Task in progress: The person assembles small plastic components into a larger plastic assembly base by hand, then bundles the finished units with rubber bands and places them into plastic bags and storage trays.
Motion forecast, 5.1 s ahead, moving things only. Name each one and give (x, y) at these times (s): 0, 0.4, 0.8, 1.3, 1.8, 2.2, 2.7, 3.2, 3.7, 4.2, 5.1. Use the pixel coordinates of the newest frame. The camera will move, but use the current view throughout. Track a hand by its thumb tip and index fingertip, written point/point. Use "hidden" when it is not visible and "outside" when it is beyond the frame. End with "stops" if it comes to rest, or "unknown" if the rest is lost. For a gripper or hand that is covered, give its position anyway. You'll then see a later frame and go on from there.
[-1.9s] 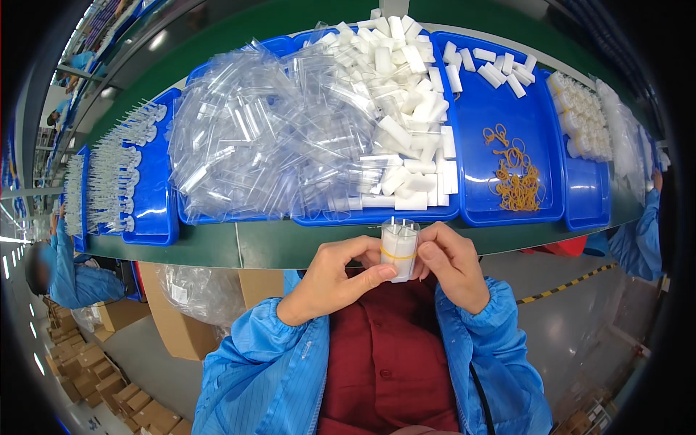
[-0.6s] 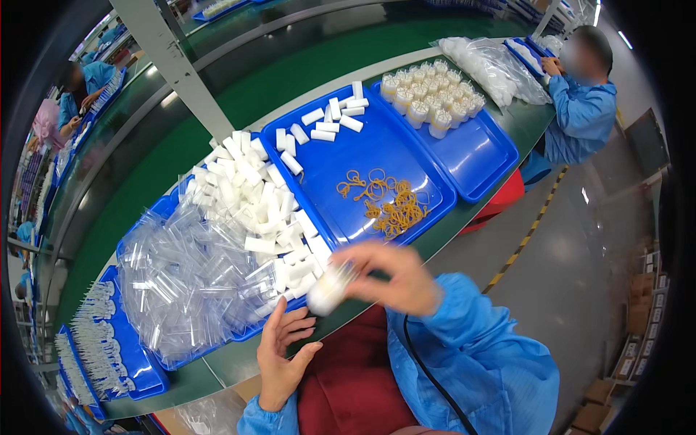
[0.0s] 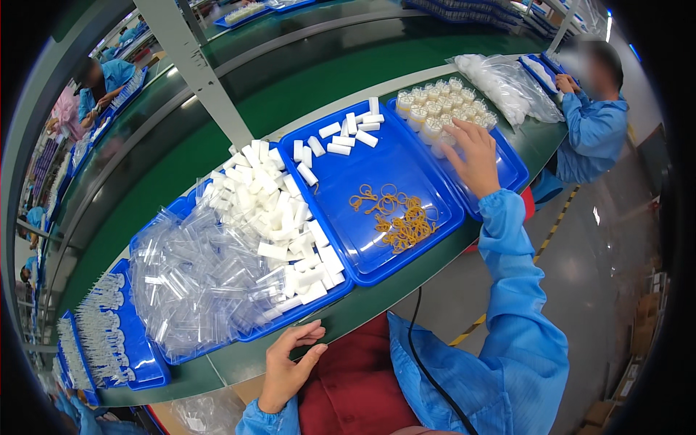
pronged plastic assembly base: hidden hidden hidden hidden hidden hidden hidden (115, 326) (261, 357) (295, 348) (307, 338)
small white plastic block: (308, 174) (308, 174) (308, 174) (308, 174) (308, 174) (308, 174) (344, 152) (381, 196) (297, 290) (318, 289) (313, 331)
left hand: (325, 346)/(318, 321) (333, 344)/(326, 320) (333, 348)/(326, 323) (332, 352)/(326, 329) (297, 396)/(298, 392) (292, 424)/(286, 425) (137, 354)/(135, 354) (125, 331)/(121, 327) (273, 378)/(255, 370) (304, 369)/(285, 358) (310, 357)/(295, 350)
right hand: (451, 145)/(450, 125) (465, 149)/(457, 124) (460, 146)/(456, 123) (451, 147)/(442, 130) (438, 149)/(428, 132) (322, 169)/(313, 153) (342, 160)/(337, 148) (387, 187)/(383, 169) (306, 280)/(296, 256) (329, 279)/(318, 263) (338, 232)/(330, 224)

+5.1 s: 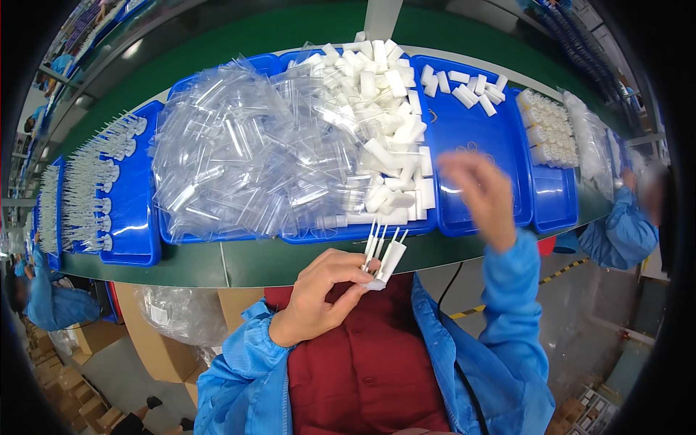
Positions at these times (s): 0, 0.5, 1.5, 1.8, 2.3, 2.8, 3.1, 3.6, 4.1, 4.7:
pronged plastic assembly base: (380, 264) (380, 257) (392, 262) (390, 255) (393, 259) (390, 257) (398, 259) (409, 252) (394, 267) (391, 257)
small white plastic block: (462, 98) (472, 103) (415, 232) (400, 250) (402, 259) (399, 255) (409, 258) hidden hidden hidden
small white plastic block: (487, 105) (487, 105) (487, 105) (487, 105) (487, 105) (494, 125) (429, 212) (428, 247) (403, 268) (402, 260)
small white plastic block: (469, 94) (469, 94) (469, 94) (469, 94) (469, 94) (469, 94) (469, 94) (469, 94) (469, 94) (479, 124)
left hand: (366, 286)/(367, 275) (369, 280)/(379, 264) (380, 289)/(395, 275) (378, 275)/(390, 258) (377, 284)/(392, 268) (375, 281)/(389, 262) (378, 284)/(401, 270) (382, 284)/(406, 263) (376, 292)/(381, 277) (376, 288)/(392, 277)
right hand: (454, 172)/(446, 161) (475, 116)/(473, 100) (424, 213)/(421, 210) (413, 234)/(416, 219) (486, 118)/(488, 107) (494, 121)/(495, 112) (436, 206)/(430, 186) (437, 233)/(441, 221) (433, 222)/(433, 208) (478, 129)/(480, 115)

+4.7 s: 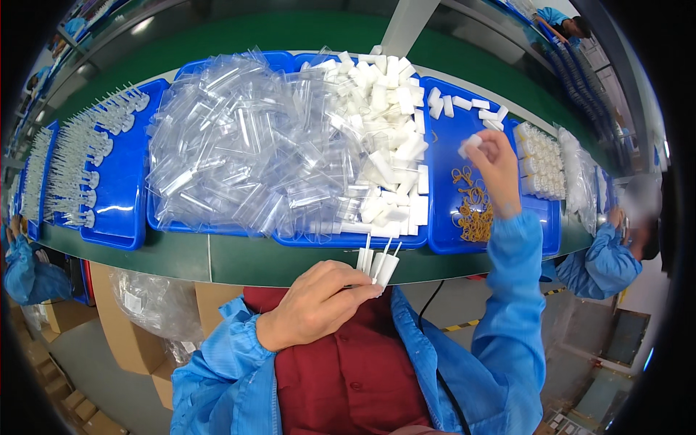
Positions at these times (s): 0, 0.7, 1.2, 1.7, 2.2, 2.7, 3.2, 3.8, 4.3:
pronged plastic assembly base: (376, 266) (388, 271) (385, 267) (387, 272) (383, 280) (373, 270) (378, 272) (382, 274) (385, 276)
small white plastic block: (387, 270) (401, 274) hidden hidden hidden hidden hidden hidden hidden
small white plastic block: (470, 146) (408, 236) (401, 262) (398, 273) (396, 286) (388, 274) (391, 275) (395, 279) (398, 281)
small white plastic block: (448, 107) (448, 107) (448, 107) (448, 107) (448, 107) (444, 102) (432, 197) (413, 235) (410, 242)
left hand: (359, 296)/(377, 285) (369, 302)/(392, 293) (366, 298)/(388, 289) (367, 288)/(374, 270) (363, 299)/(369, 287) (359, 296)/(374, 286) (355, 301)/(378, 290) unknown
right hand: (468, 151)/(471, 138) (414, 232)/(412, 216) (414, 242)/(415, 231) (400, 268)/(408, 255) (391, 296)/(384, 282) (449, 105)/(452, 97) (438, 194)/(435, 174) (419, 226)/(418, 211) (418, 231)/(414, 217)

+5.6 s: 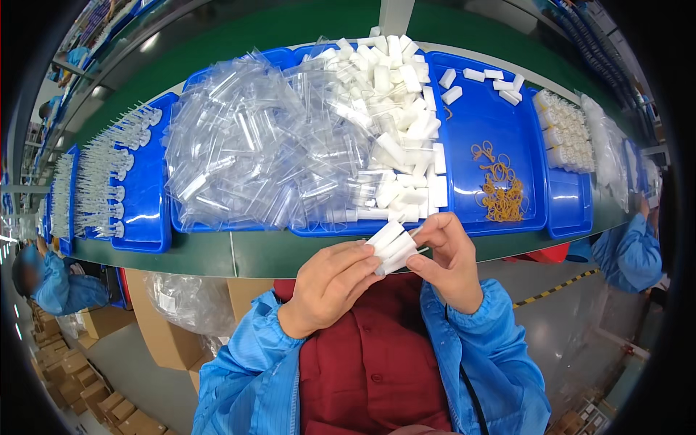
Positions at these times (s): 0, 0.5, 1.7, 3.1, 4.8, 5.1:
pronged plastic assembly base: (391, 248) (385, 257) (372, 245) (377, 248) (384, 255) (386, 249)
clear plastic sleeve: hidden hidden (417, 220) (408, 249) (394, 266) hidden
left hand: (377, 272)/(375, 259) (381, 291)/(378, 259) (368, 268)/(370, 241) (377, 257)/(377, 242) (367, 278)/(365, 248) (370, 275)/(372, 243)
right hand: (405, 264)/(416, 234) (395, 273)/(402, 241) (418, 226)/(431, 186) (401, 258)/(428, 232) (391, 276)/(405, 248) (414, 255)/(420, 216)

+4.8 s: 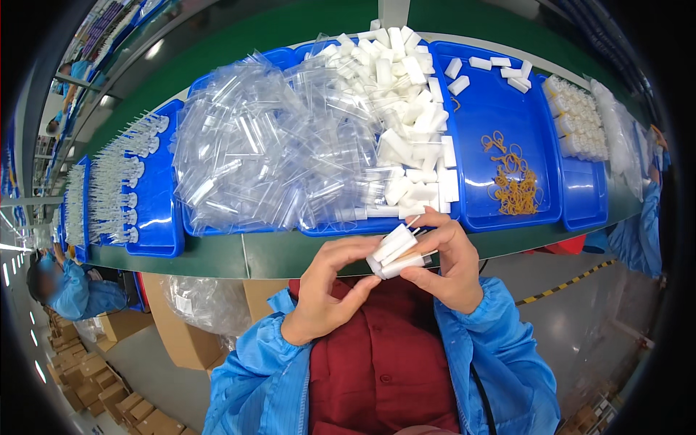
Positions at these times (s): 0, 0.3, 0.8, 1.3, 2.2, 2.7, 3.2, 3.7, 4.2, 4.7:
pronged plastic assembly base: (395, 253) (396, 247) (393, 246) (373, 250) (370, 242) (372, 246) (373, 249) (386, 249) (386, 253) (378, 262)
clear plastic sleeve: hidden hidden hidden hidden (414, 228) (410, 237) (410, 243) (396, 254) hidden hidden
left hand: (378, 277)/(374, 247) (381, 274)/(382, 241) (386, 274)/(392, 249) (379, 273)/(378, 248) (374, 261)/(373, 237) (370, 261)/(370, 240) (377, 261)/(374, 245) (361, 266)/(365, 241) (372, 282)/(364, 243) (374, 281)/(375, 257)
right hand: (402, 275)/(415, 246) (424, 253)/(429, 213) (409, 251)/(409, 246) (420, 148)/(422, 138) (426, 228)/(433, 200) (406, 244)/(422, 217) (404, 250)/(419, 225) (422, 240)/(428, 218) (402, 274)/(407, 252) (394, 284)/(397, 264)

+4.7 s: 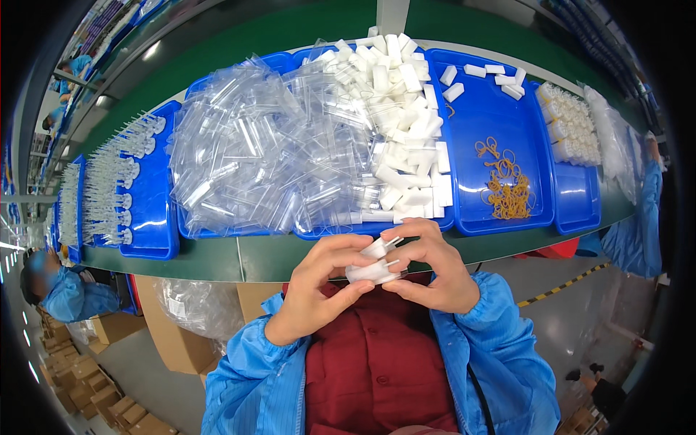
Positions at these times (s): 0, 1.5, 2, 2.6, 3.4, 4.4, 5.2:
pronged plastic assembly base: (373, 264) (373, 249) (377, 260) (373, 260) (390, 249) (380, 256) (375, 254)
clear plastic sleeve: hidden (411, 237) (406, 247) (404, 247) (405, 258) hidden hidden
left hand: (369, 284)/(370, 260) (370, 269)/(367, 246) (373, 265)/(376, 255) (379, 268)/(375, 255) (375, 280)/(380, 258) (378, 280)/(372, 257) (372, 276)/(371, 255)
right hand: (390, 287)/(393, 267) (399, 243)/(422, 214) (391, 252)/(418, 225) (392, 252)/(418, 227) (399, 259)/(421, 228) (397, 276)/(397, 252) (417, 169)/(409, 140)

